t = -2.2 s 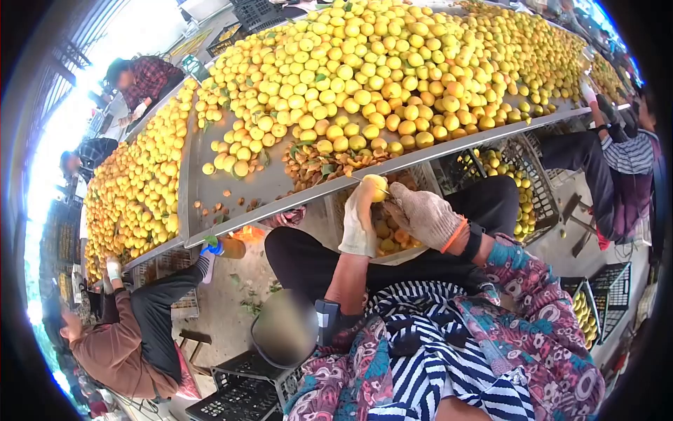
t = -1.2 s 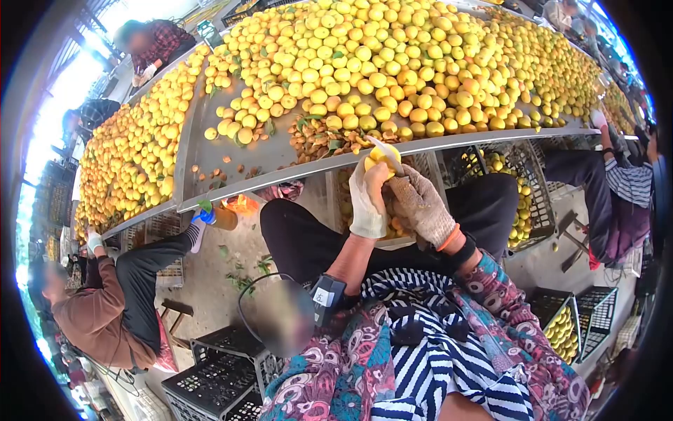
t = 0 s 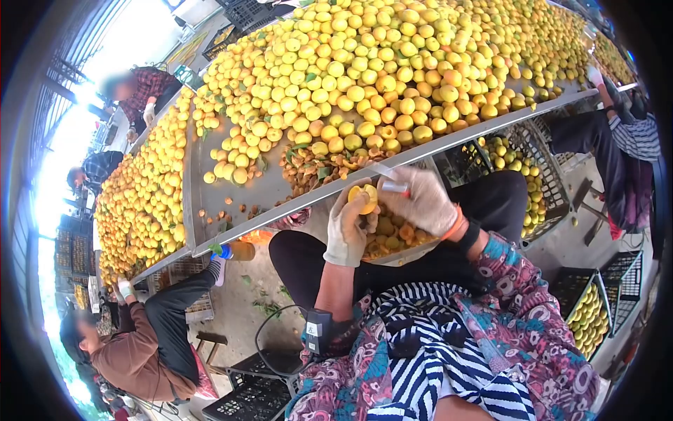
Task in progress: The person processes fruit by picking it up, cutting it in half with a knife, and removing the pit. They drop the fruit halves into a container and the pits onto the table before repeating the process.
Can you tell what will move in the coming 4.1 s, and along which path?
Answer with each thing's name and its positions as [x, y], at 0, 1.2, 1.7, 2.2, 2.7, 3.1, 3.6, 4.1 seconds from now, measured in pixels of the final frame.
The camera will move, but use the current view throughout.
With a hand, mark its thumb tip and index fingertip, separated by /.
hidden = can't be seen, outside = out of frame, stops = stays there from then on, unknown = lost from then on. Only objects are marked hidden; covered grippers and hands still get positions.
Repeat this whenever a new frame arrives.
curved knife with red handle: [402, 185] [429, 96] [329, 81] [292, 70] [394, 108] [380, 125] [390, 114] [419, 124]
yellow apricot: [363, 199] [387, 182] [317, 149] [290, 153] [362, 187] hidden hidden hidden
left hand: [359, 194]/[365, 181] [391, 181]/[389, 165] [315, 145]/[315, 134] [278, 145]/[287, 146] [366, 178]/[369, 172] [345, 154]/[346, 150] [347, 155]/[344, 151] [393, 152]/[394, 148]
right hand: [383, 191]/[381, 170] [409, 104]/[392, 103] [318, 80]/[318, 92] [279, 69]/[281, 79] [385, 118]/[391, 115] [386, 134]/[387, 126] [394, 123]/[398, 116] [407, 137]/[405, 133]

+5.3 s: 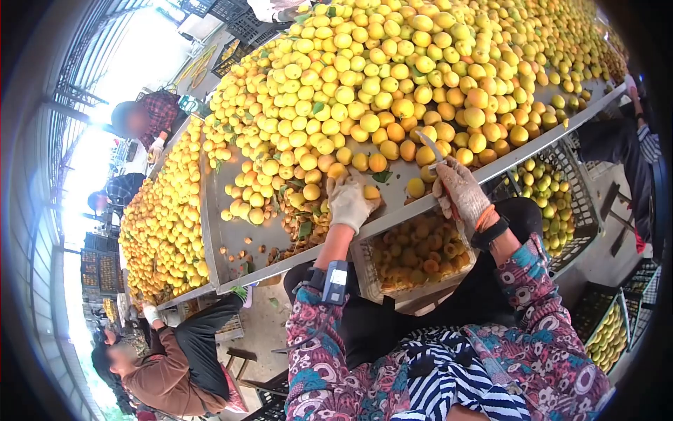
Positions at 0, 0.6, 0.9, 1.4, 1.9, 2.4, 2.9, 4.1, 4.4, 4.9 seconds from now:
curved knife with red handle: [441, 165] [338, 211] [324, 213] [320, 221] [323, 221] [321, 221] [326, 215] [302, 209] [294, 208] [302, 192]
golden yellow apricot: [370, 193] [302, 204] [292, 213] [290, 222] [291, 222] [289, 222] [287, 219] [304, 192] [299, 197] [296, 203]
left hand: [375, 200]/[357, 178] [301, 214]/[300, 182] [305, 220]/[290, 197] [310, 231]/[290, 206] [306, 234]/[294, 206] [301, 231]/[291, 203] [296, 225]/[288, 201] [291, 197]/[301, 188] [290, 201]/[302, 192] [294, 200]/[308, 201]
right hand: [440, 165]/[436, 174] [341, 227]/[342, 215] [325, 229]/[328, 216] [327, 235]/[328, 223] [330, 236]/[333, 224] [331, 238]/[333, 228] [332, 233]/[335, 219] [300, 221]/[303, 210] [295, 219]/[298, 216] [292, 214]/[300, 196]

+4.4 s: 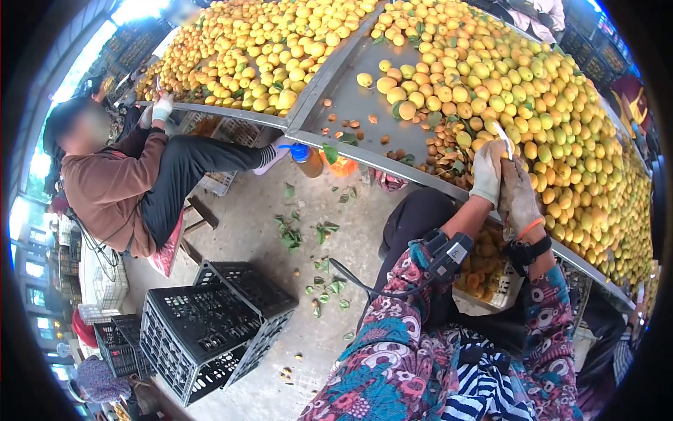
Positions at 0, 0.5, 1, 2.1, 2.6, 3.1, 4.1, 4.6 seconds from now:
curved knife with red handle: [511, 155] [543, 158] [552, 156] [534, 170] [582, 152] [595, 133] [570, 139] hidden
golden yellow apricot: [503, 147] [520, 155] [530, 162] [505, 161] [521, 168] [535, 174] [523, 168] [528, 156]
left hand: [496, 143]/[503, 147] [512, 149]/[520, 162] [524, 163]/[526, 171] [506, 157]/[503, 148] [524, 153]/[528, 151] [541, 165]/[541, 156] [523, 172]/[518, 165] [524, 165]/[520, 155]
right hand: [506, 161]/[498, 160] [524, 161]/[531, 156] [545, 155]/[539, 164] [518, 170]/[521, 169] [574, 148]/[564, 150] [588, 125]/[576, 120] [557, 127]/[551, 131] [546, 146]/[542, 149]

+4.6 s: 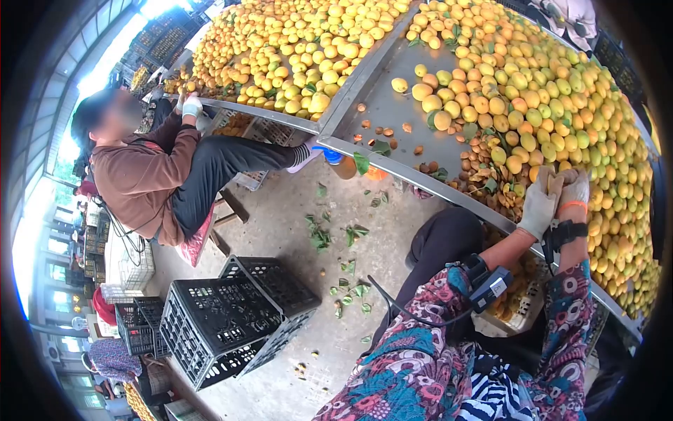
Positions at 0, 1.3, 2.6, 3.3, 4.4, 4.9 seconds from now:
curved knife with red handle: hidden [608, 247] [571, 233] [551, 213] [542, 201] hidden
greenish yellow apricot: hidden [559, 211] [549, 196] [552, 186] [535, 187] [528, 177]
left hand: [553, 186]/[551, 175] [557, 220]/[562, 211] [548, 215]/[565, 187] [549, 171]/[557, 171] [530, 171]/[537, 179] [522, 174]/[521, 172]
right hand: [577, 166]/[572, 169] [606, 242]/[600, 245] [566, 244]/[571, 236] [543, 223]/[545, 210] [538, 212]/[543, 208] [532, 202]/[530, 189]

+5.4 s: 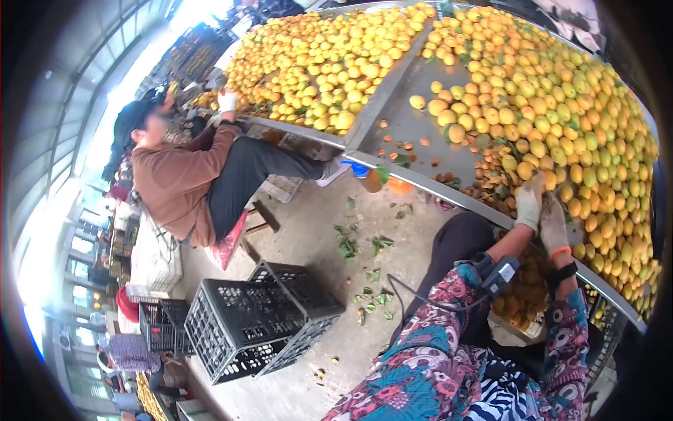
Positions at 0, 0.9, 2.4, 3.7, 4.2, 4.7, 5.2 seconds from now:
curved knife with red handle: hidden [555, 202] [626, 167] [585, 156] [580, 162] [570, 168] [576, 188]
greenish yellow apricot: [544, 184] [544, 189] [561, 202] [540, 205] [544, 205] [543, 189] [535, 185]
left hand: [536, 179]/[539, 180] [538, 185]/[546, 192] [571, 201]/[567, 198] [545, 191]/[544, 198] [549, 201]/[557, 188] [537, 159]/[548, 178] [528, 156]/[542, 174]
right hand: [544, 201]/[542, 195] [547, 203]/[544, 202] [621, 162]/[608, 165] [581, 152]/[570, 158] [578, 154]/[570, 156] [557, 171]/[559, 168] [561, 185]/[564, 185]

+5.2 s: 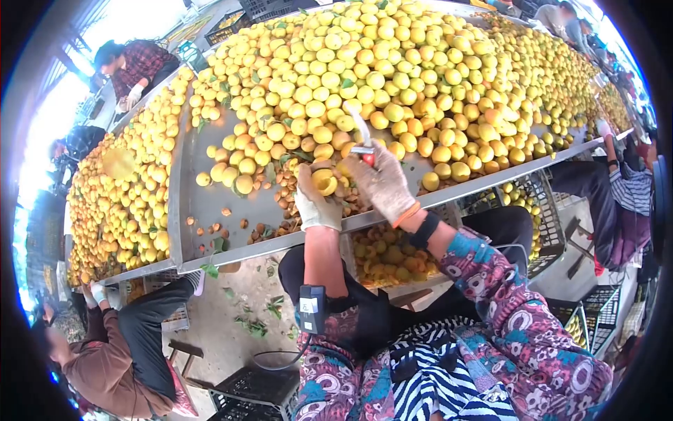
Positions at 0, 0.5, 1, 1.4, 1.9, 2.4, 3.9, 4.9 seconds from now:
curved knife with red handle: [367, 148] [449, 129] [495, 155] [487, 152] [483, 158] [481, 160] [364, 178] [373, 180]
greenish yellow apricot: [325, 181] [333, 194] hidden hidden hidden hidden hidden hidden
yellow-orange apricot piece: hidden hidden hidden [352, 167] [371, 171] hidden hidden hidden
left hand: [298, 163]/[325, 165] [337, 182]/[340, 184] [346, 175]/[345, 167] [358, 172]/[342, 162] [381, 184]/[373, 162] [349, 183]/[339, 177] [344, 180]/[329, 156] [342, 188]/[335, 157]
right hand: [347, 162]/[352, 158] [436, 135]/[433, 140] [491, 154]/[487, 160] [488, 154]/[480, 158] [483, 158]/[474, 164] [480, 161]/[473, 167] [369, 193]/[370, 181] [376, 194]/[383, 187]

